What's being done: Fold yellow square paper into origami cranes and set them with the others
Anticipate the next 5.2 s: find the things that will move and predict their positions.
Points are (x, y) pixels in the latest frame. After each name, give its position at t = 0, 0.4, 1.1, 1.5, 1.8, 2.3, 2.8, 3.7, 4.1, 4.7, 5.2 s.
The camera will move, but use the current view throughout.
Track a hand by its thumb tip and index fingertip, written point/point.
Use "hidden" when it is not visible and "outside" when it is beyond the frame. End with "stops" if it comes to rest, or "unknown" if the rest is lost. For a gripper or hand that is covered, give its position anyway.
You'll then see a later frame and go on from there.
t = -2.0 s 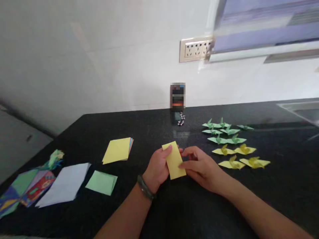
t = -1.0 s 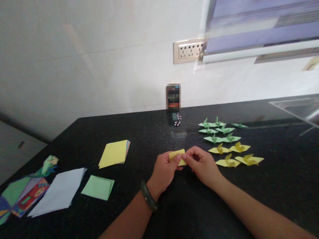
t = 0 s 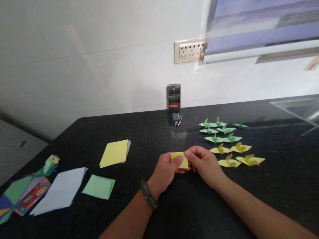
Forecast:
yellow origami paper: (180, 160) (182, 163) (182, 162) (183, 162) (182, 162) (184, 163) (185, 165) (177, 159) (177, 159) (178, 157) (180, 159)
left hand: (185, 156)/(188, 159) (183, 154)/(184, 159) (182, 154)/(183, 158) (183, 156)/(185, 159) (182, 155)/(183, 159) (183, 156)/(184, 160) (185, 158)/(186, 162) (178, 152)/(179, 155) (179, 153)/(180, 155) (178, 151)/(179, 152) (181, 153)/(182, 155)
right hand: (185, 152)/(188, 159) (184, 155)/(187, 160) (184, 154)/(185, 159) (185, 152)/(187, 159) (186, 152)/(186, 159) (185, 154)/(187, 159) (185, 154)/(187, 161) (186, 161)/(186, 159) (183, 162)/(186, 161) (181, 162)/(184, 157) (185, 155)/(186, 160)

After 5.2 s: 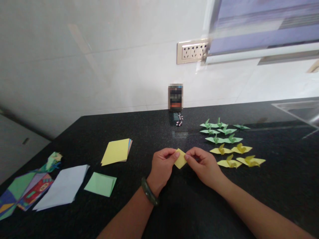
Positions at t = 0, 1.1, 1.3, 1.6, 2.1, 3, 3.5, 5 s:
yellow origami paper: (180, 159) (187, 160) (187, 160) (187, 160) (188, 161) (185, 156) (182, 152) (185, 157)
left hand: (181, 153)/(182, 155) (184, 158)/(184, 163) (184, 158)/(184, 163) (185, 158)/(184, 163) (185, 158)/(184, 164) (181, 154)/(182, 160) (178, 151)/(179, 156) (183, 152)/(184, 156)
right hand: (186, 155)/(186, 160) (187, 155)/(187, 154) (187, 155)/(188, 157) (187, 156)/(189, 159) (186, 154)/(187, 156) (189, 148)/(189, 155) (190, 147)/(190, 152) (188, 149)/(187, 155)

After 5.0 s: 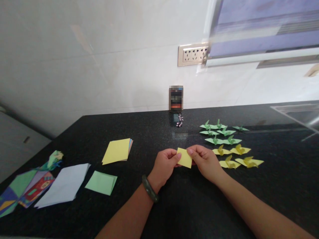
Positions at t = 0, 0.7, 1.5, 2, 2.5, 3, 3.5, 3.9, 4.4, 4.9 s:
yellow origami paper: (184, 157) (185, 151) (184, 152) (181, 159) (178, 157) (182, 159) (184, 162) (180, 165) stops
left hand: (183, 152)/(183, 157) (183, 153)/(181, 158) (179, 150)/(182, 155) (184, 157)/(183, 152) (180, 154)/(179, 157) (181, 154)/(179, 151) (181, 156)/(182, 159) stops
right hand: (188, 149)/(187, 156) (189, 147)/(190, 152) (188, 149)/(192, 160) (185, 155)/(188, 164) (183, 164)/(181, 144) (186, 154)/(185, 157) (186, 156)/(183, 151) (191, 158)/(182, 158) (191, 163)/(180, 161) (191, 165)/(179, 164)

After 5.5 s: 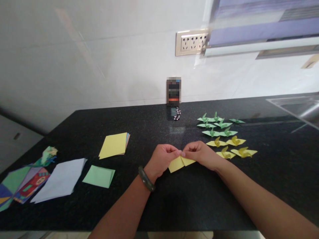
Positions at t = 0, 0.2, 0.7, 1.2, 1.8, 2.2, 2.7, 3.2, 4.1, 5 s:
yellow origami paper: (180, 163) (180, 164) (175, 158) (179, 135) (183, 145) (184, 150) (180, 155) (178, 155) (175, 156) (176, 152)
left hand: (183, 152)/(181, 156) (183, 153)/(181, 156) (178, 148)/(176, 151) (172, 139)/(173, 145) (179, 148)/(180, 149) (179, 146)/(181, 148) (179, 146)/(180, 149) (177, 146)/(178, 148) (176, 141)/(176, 150) (175, 143)/(175, 147)
right hand: (181, 156)/(184, 159) (181, 157)/(184, 159) (188, 153)/(187, 157) (191, 141)/(188, 143) (188, 140)/(188, 136) (184, 147)/(183, 145) (189, 152)/(179, 151) (185, 159)/(175, 152) (184, 159)/(173, 153) (186, 148)/(188, 156)

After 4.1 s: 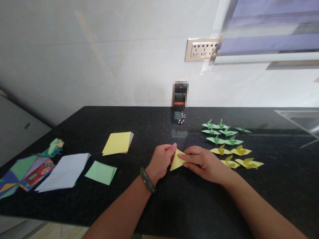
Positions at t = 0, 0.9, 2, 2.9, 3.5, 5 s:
yellow origami paper: (178, 159) (179, 155) (185, 151) (184, 154) (186, 154) (186, 159)
left hand: (179, 144)/(179, 154) (179, 146)/(178, 150) (187, 155)/(185, 161) (181, 146)/(183, 155) (182, 146)/(182, 154) (184, 150)/(185, 153)
right hand: (187, 163)/(176, 157) (190, 153)/(190, 161) (189, 151)/(188, 155) (187, 153)/(184, 156) (186, 154)/(188, 155) (193, 154)/(183, 149)

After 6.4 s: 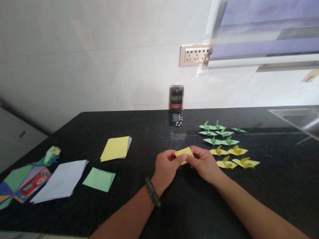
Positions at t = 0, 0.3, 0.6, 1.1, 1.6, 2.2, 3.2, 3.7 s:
yellow origami paper: (184, 155) (184, 156) (184, 156) (186, 152) (184, 150) (189, 154) (182, 147) (184, 153)
left hand: (187, 156)/(183, 159) (183, 154)/(181, 160) (183, 153)/(182, 161) (186, 158)/(182, 166) (187, 156)/(186, 157) (196, 160)/(194, 163) (182, 148)/(182, 148) (180, 147)/(186, 150)
right hand: (183, 155)/(187, 160) (183, 156)/(188, 161) (182, 156)/(187, 161) (186, 153)/(189, 158) (185, 150)/(189, 158) (192, 145)/(193, 157) (188, 149)/(190, 148) (189, 154)/(183, 150)

